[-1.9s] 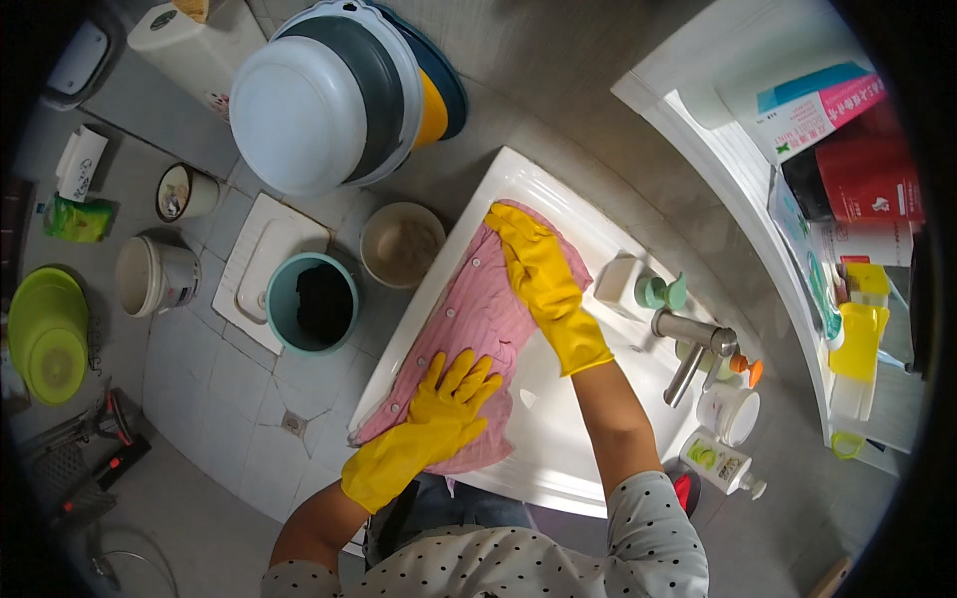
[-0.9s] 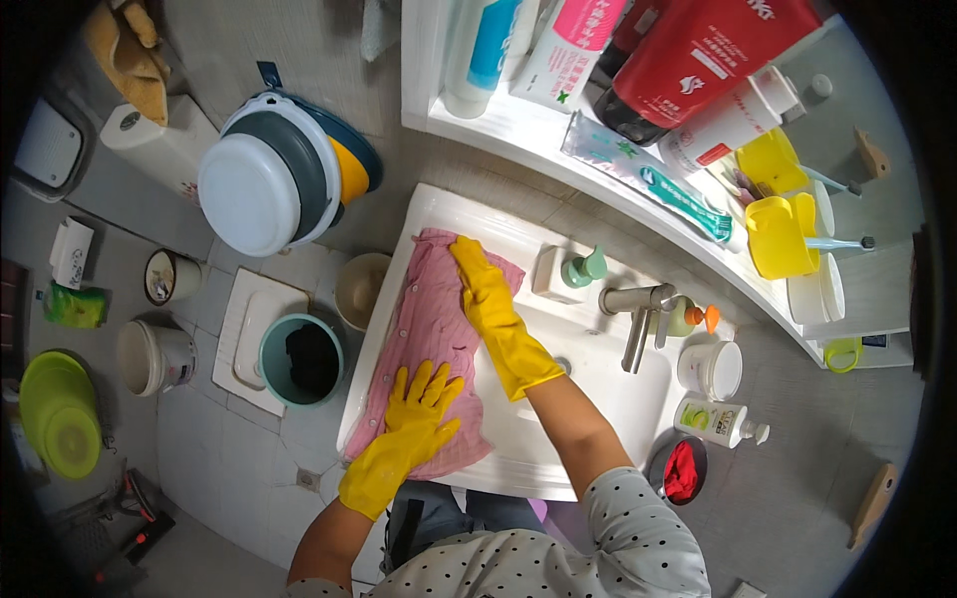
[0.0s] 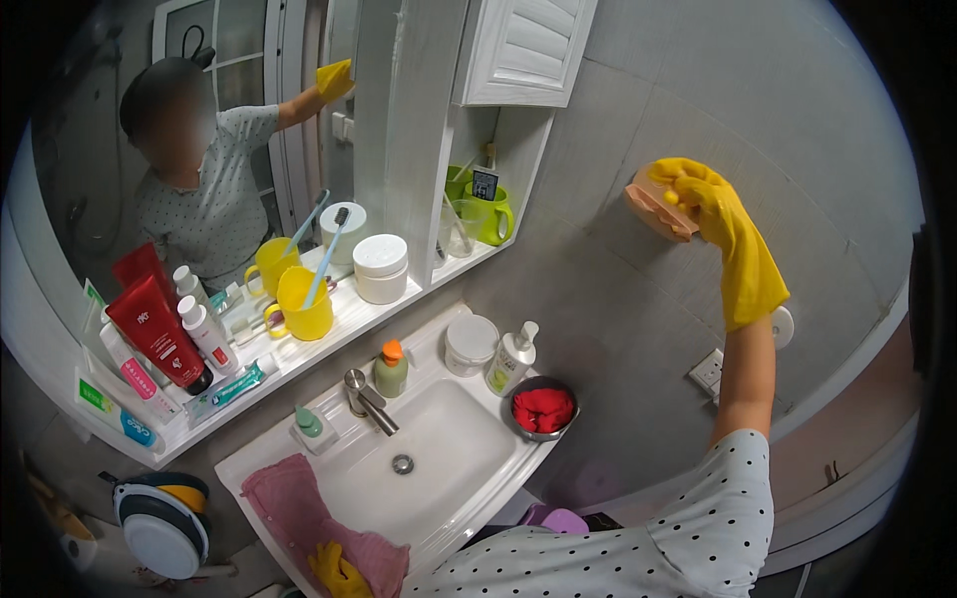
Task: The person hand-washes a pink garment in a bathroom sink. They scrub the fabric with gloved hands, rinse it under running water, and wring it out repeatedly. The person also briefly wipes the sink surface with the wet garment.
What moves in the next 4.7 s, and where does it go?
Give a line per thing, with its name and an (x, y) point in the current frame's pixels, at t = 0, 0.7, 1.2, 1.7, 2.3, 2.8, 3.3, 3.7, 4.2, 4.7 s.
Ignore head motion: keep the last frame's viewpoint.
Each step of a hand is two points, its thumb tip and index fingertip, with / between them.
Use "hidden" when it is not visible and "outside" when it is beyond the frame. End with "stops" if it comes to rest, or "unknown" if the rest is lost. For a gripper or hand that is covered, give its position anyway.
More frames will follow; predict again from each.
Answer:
pink striped garment: (311, 520) (306, 529) (317, 534) (328, 539) (344, 544) (350, 536) (351, 561) (380, 573) (351, 557) (352, 551)
small yellow soap bar: (670, 196) (672, 222) stops
left hand: (344, 554)/(335, 539) (374, 520)/(364, 505) (385, 542)/(361, 531) (368, 583)/(354, 572) (367, 589)/(359, 583) (368, 589)/(359, 583) outside outside outside (300, 526)/(278, 497)
right hand: (675, 171)/(660, 168) (462, 385)/(423, 377) (281, 472)/(278, 455) (267, 474)/(267, 462) (291, 512)/(287, 506) (332, 535)/(332, 533) (292, 514)/(268, 503) (353, 568)/(340, 565) (286, 520)/(281, 516) (379, 544)/(387, 534)

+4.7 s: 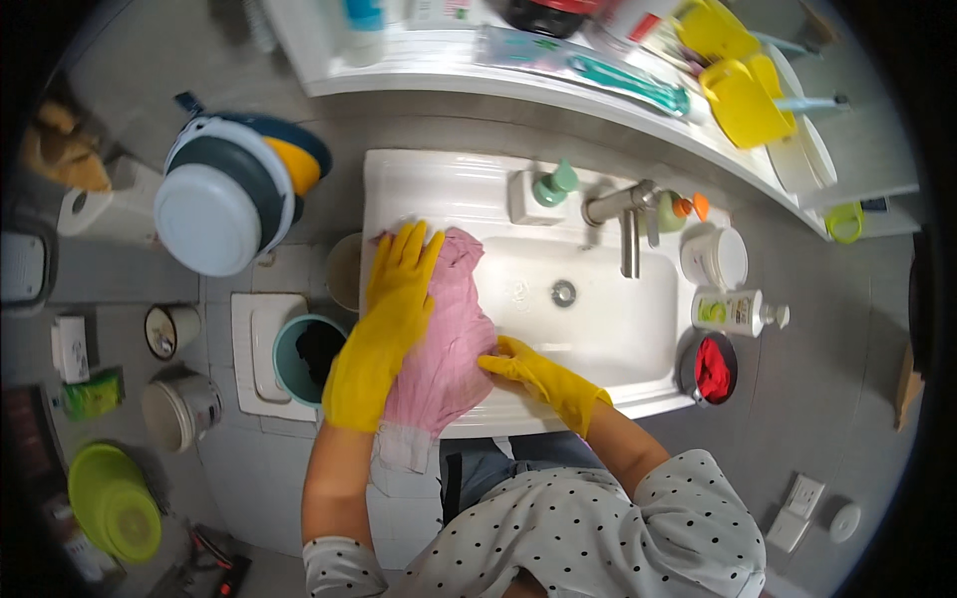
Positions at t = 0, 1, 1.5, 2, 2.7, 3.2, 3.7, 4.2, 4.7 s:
pink striped garment: (444, 344) (417, 346) (430, 314) (427, 364) (623, 301) (549, 359) (456, 343) (457, 333) (492, 311)
left hand: (429, 288)/(438, 240) (388, 436)/(356, 426) (443, 370)/(443, 337) (422, 291)/(431, 254) (501, 334)/(490, 238) (517, 377)/(517, 350) (441, 397)/(436, 367) (452, 398)/(444, 365) (464, 401)/(453, 372)
right hand: (477, 358)/(485, 348) (459, 254)/(462, 237) (478, 327)/(486, 302) (470, 338)/(468, 335) (610, 331)/(619, 258) (600, 316)/(594, 305) (424, 295)/(421, 286) (416, 294)/(416, 287) (415, 337)/(398, 329)

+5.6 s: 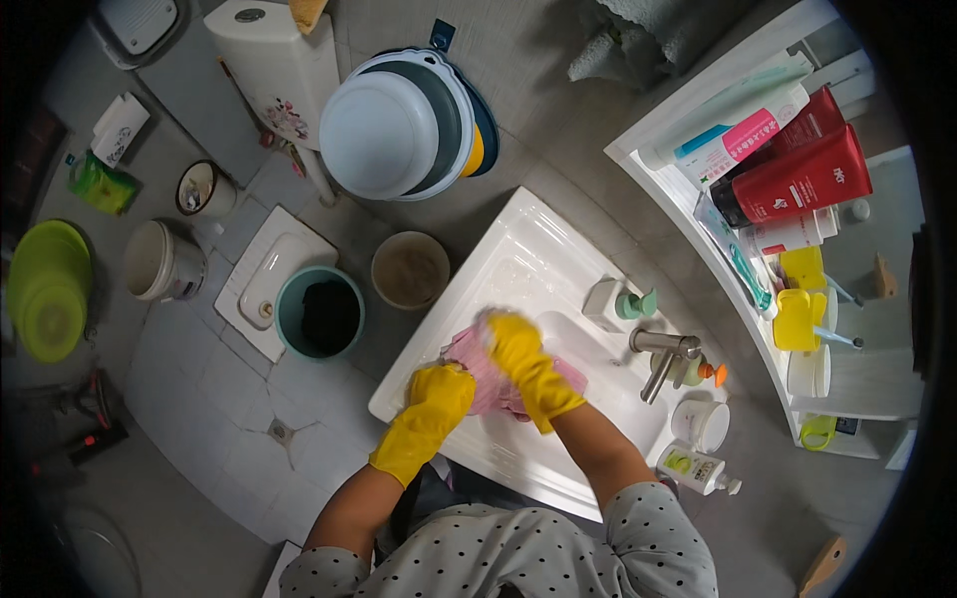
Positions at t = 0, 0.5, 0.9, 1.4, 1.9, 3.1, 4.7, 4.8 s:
pink striped garment: (490, 374) (511, 371) (624, 411) (594, 430) (553, 388) (555, 389) (647, 447) (636, 441)
left hand: (469, 381)/(463, 377) (487, 360)/(484, 332) (600, 397)/(604, 388) (578, 392)/(589, 393) (545, 396)/(554, 395) (556, 405)/(565, 403) (653, 421)/(653, 419) (648, 420)/(650, 418)
right hand: (489, 314)/(494, 311) (538, 346)/(535, 330) (669, 416)/(684, 392) (630, 425)/(625, 417) (537, 404)/(544, 392) (572, 403)/(565, 398) (667, 471)/(660, 446) (655, 465)/(649, 447)

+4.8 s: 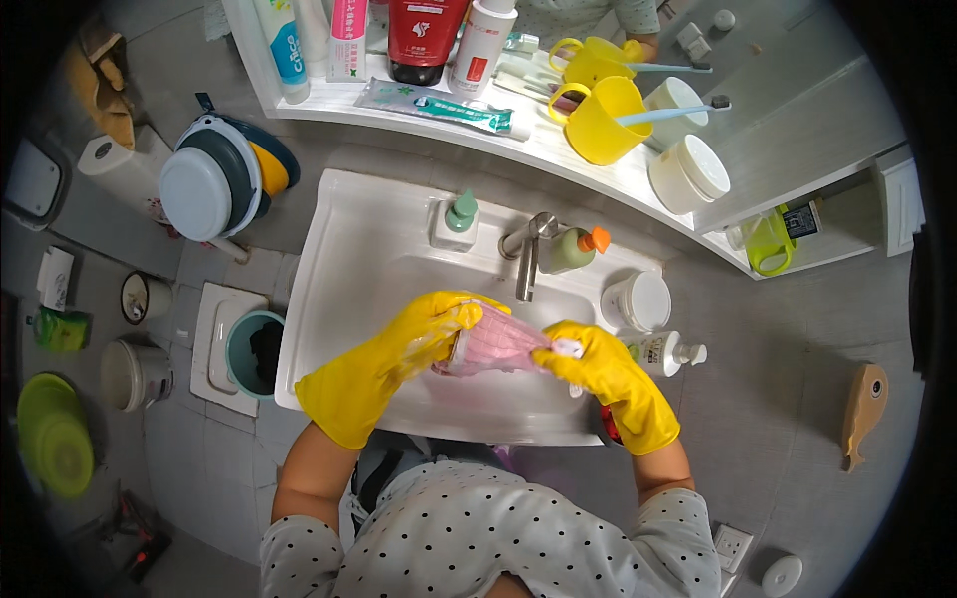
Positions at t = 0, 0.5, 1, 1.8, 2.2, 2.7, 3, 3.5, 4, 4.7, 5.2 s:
pink striped garment: (496, 342) (499, 348) (499, 346) (470, 343) (474, 352) (462, 335) (465, 340) (484, 317) (532, 316) (555, 311) (508, 386)
left hand: (479, 314)/(500, 312) (483, 332)/(486, 315) (475, 342)/(482, 315) (459, 342)/(470, 342) (446, 344)/(430, 330) (448, 337)/(458, 319) (431, 323)/(452, 311) (392, 287)/(424, 265) (439, 274)/(466, 264) (458, 258)/(472, 236) (503, 350)/(512, 339)
right hand: (539, 362)/(533, 345) (497, 329)/(504, 298) (534, 315)/(524, 302) (440, 353)/(439, 337) (497, 324)/(486, 324) (523, 317)/(524, 274) (512, 317)/(490, 292) (557, 329)/(549, 313) (626, 323)/(615, 307) (631, 337)/(623, 329) (563, 348)/(545, 331)

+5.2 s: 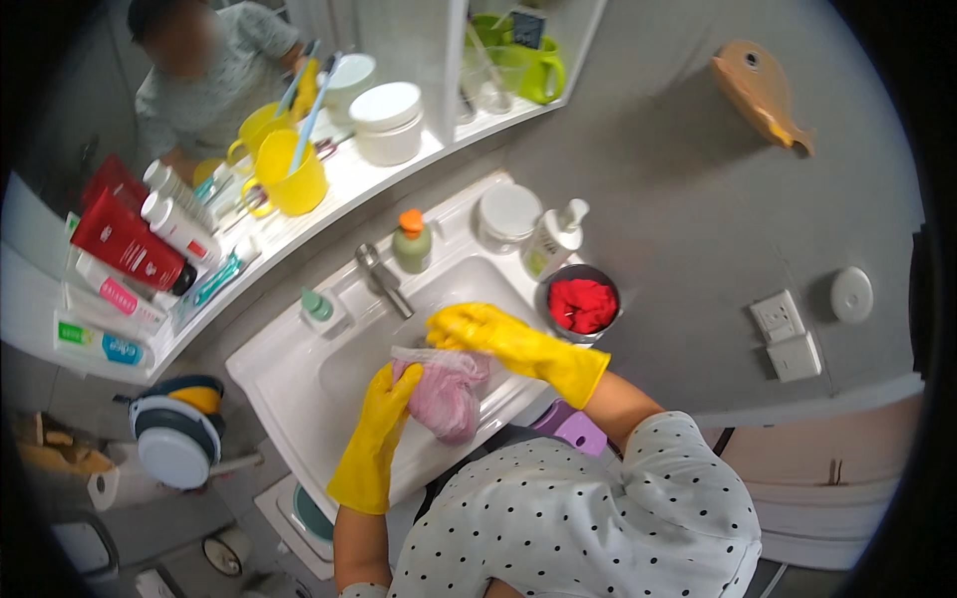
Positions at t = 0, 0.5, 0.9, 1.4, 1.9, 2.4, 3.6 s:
pink striped garment: (444, 390) (417, 391) (438, 378) (428, 383) (478, 330) (442, 371) (449, 365)
left hand: (416, 370)/(421, 354) (385, 370)/(393, 356) (394, 392)/(401, 380) (425, 384)/(422, 368) (497, 358)/(479, 342) (389, 419)/(375, 405) (411, 400)/(404, 394)
right hand: (444, 331)/(429, 328) (428, 356)/(415, 354) (397, 419)/(386, 403) (412, 340)/(403, 336) (460, 284)/(457, 274) (473, 363)/(463, 338) (412, 376)/(406, 372)

